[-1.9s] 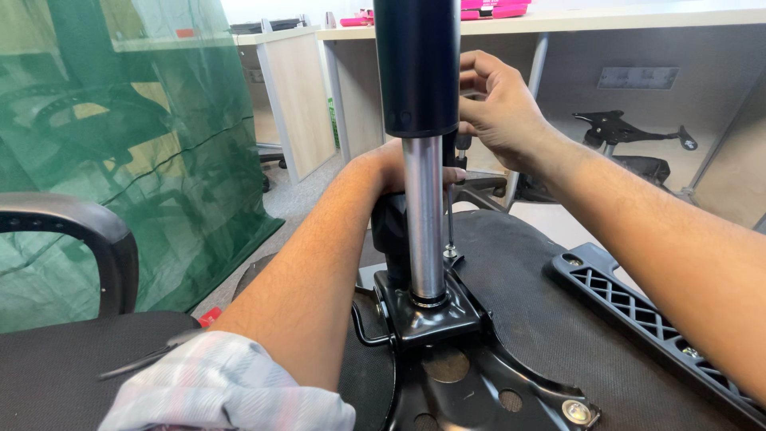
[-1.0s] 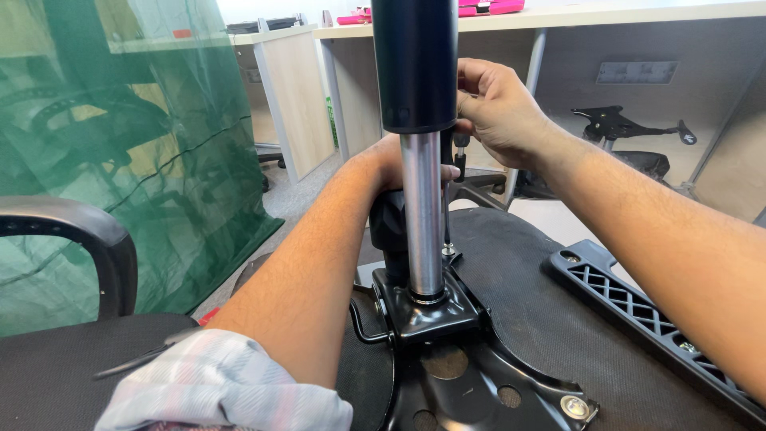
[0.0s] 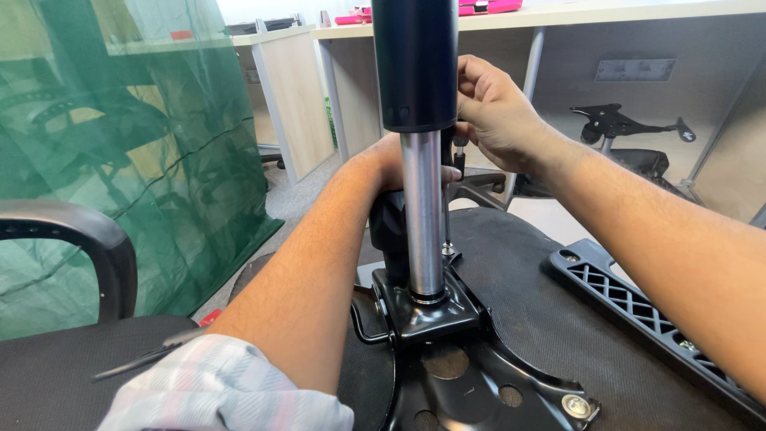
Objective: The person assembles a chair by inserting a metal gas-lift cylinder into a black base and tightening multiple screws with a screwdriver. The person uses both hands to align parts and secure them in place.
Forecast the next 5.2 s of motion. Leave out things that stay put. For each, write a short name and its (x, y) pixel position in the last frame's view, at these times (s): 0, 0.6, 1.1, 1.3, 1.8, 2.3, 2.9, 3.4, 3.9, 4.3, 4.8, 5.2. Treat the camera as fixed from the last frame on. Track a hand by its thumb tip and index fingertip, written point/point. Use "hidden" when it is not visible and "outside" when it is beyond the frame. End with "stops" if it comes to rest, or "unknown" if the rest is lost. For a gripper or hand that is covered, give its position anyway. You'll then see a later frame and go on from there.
left hand: (459, 182)/(459, 140) (460, 190)/(452, 138) (458, 189)/(455, 136) (459, 186)/(470, 128) (457, 190)/(456, 143) (461, 184)/(453, 146) (462, 192)/(440, 136) (460, 191)/(443, 139) (463, 191)/(456, 122) (462, 191)/(438, 149) (461, 185)/(446, 160) (458, 184)/(441, 159)
right hand: (437, 92)/(431, 81) (428, 105)/(442, 82) (430, 92)/(438, 86) (432, 88)/(440, 82) (431, 97)/(435, 88) (434, 86)/(441, 86) (435, 93)/(435, 89) (430, 95)/(426, 88) (435, 87)/(432, 87) (432, 98)/(443, 89) (430, 99)/(441, 90) (444, 91)/(441, 85)

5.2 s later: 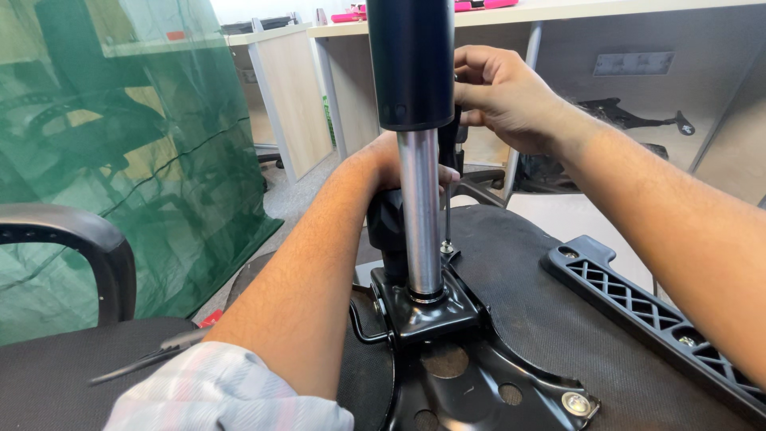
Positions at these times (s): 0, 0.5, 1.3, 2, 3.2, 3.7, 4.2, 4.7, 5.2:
left hand: (456, 181)/(439, 156) (454, 186)/(439, 141) (454, 189)/(449, 136) (459, 186)/(439, 156) (456, 183)/(443, 140) (456, 184)/(445, 138) (454, 183)/(444, 146) (453, 180)/(441, 140) (452, 180)/(446, 139)

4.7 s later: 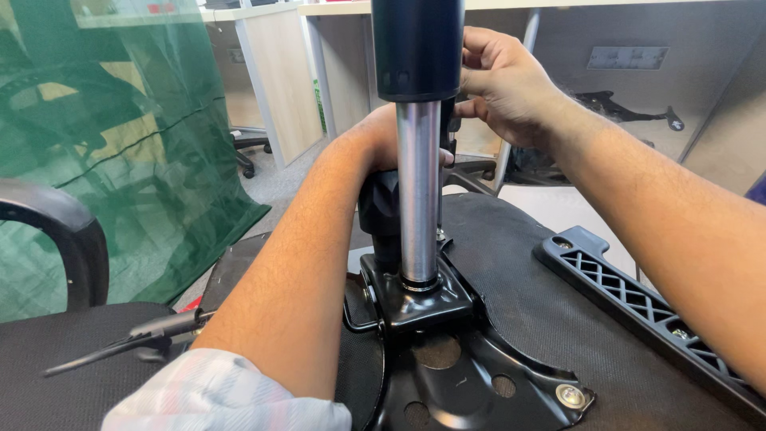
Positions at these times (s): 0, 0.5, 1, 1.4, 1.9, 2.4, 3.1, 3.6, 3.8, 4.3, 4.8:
left hand: (451, 166)/(439, 124) (450, 166)/(445, 123) (447, 167)/(436, 119) (451, 171)/(454, 114) (447, 173)/(438, 132) (451, 176)/(442, 146) (454, 176)/(434, 133) (448, 177)/(432, 146) (452, 176)/(435, 135) (457, 177)/(435, 132) (457, 176)/(438, 129)
right hand: (436, 70)/(427, 56) (438, 75)/(428, 57) (428, 90)/(438, 67) (435, 70)/(432, 73) (433, 79)/(435, 67) (431, 88)/(442, 75) (435, 81)/(435, 80) (433, 83)/(437, 77) (438, 79)/(432, 80) (425, 89)/(435, 76) (428, 83)/(422, 75)

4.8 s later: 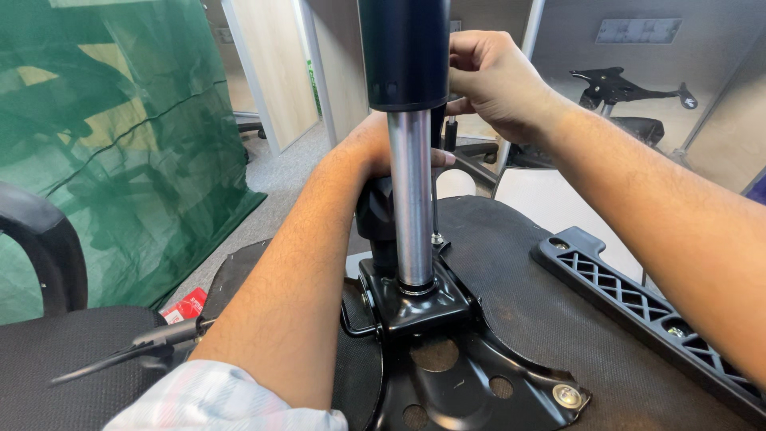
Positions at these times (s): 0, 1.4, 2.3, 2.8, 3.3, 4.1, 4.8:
left hand: (453, 169)/(435, 120) (448, 170)/(432, 126) (446, 169)/(428, 159) (449, 169)/(433, 140) (453, 166)/(434, 120) (453, 165)/(434, 133) (449, 164)/(433, 123)
right hand: (424, 73)/(417, 64) (432, 80)/(434, 62) (433, 76)/(430, 65) (433, 89)/(418, 70) (440, 74)/(419, 73) (437, 80)/(432, 69) (434, 78)/(413, 75)

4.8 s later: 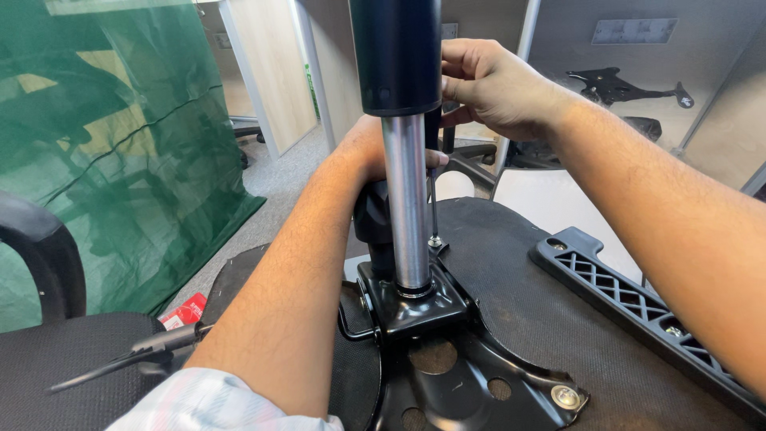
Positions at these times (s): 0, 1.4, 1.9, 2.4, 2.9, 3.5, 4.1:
left hand: (444, 166)/(428, 125) (445, 164)/(427, 133) (445, 168)/(427, 125) (439, 167)/(422, 126) (444, 167)/(427, 118) (443, 168)/(440, 114) (444, 171)/(427, 123)
right hand: (426, 81)/(406, 79) (426, 84)/(423, 71) (420, 89)/(432, 70) (430, 75)/(422, 71) (427, 81)/(428, 70) (422, 85)/(429, 68) (422, 85)/(422, 71)

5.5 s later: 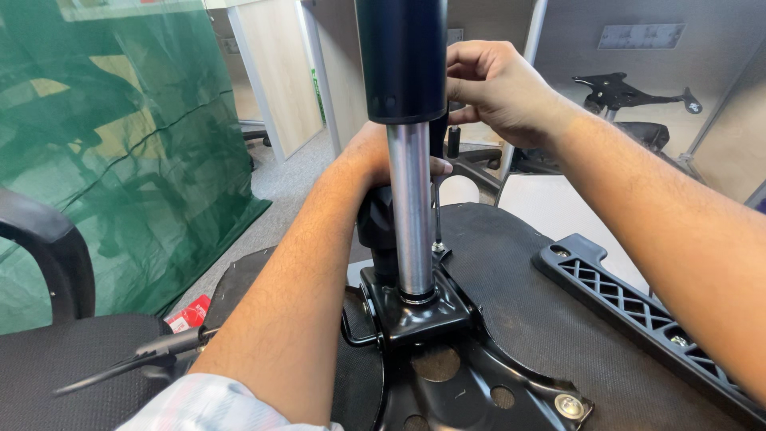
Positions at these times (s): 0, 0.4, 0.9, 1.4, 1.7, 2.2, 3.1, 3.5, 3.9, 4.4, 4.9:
right hand: (431, 85)/(427, 82) (425, 93)/(438, 80) (427, 91)/(433, 82) (441, 79)/(429, 72) (434, 83)/(430, 79) (430, 84)/(437, 75) (423, 88)/(431, 83) (428, 72)/(420, 81) (430, 83)/(435, 82) (432, 65)/(426, 69) (430, 75)/(440, 73)

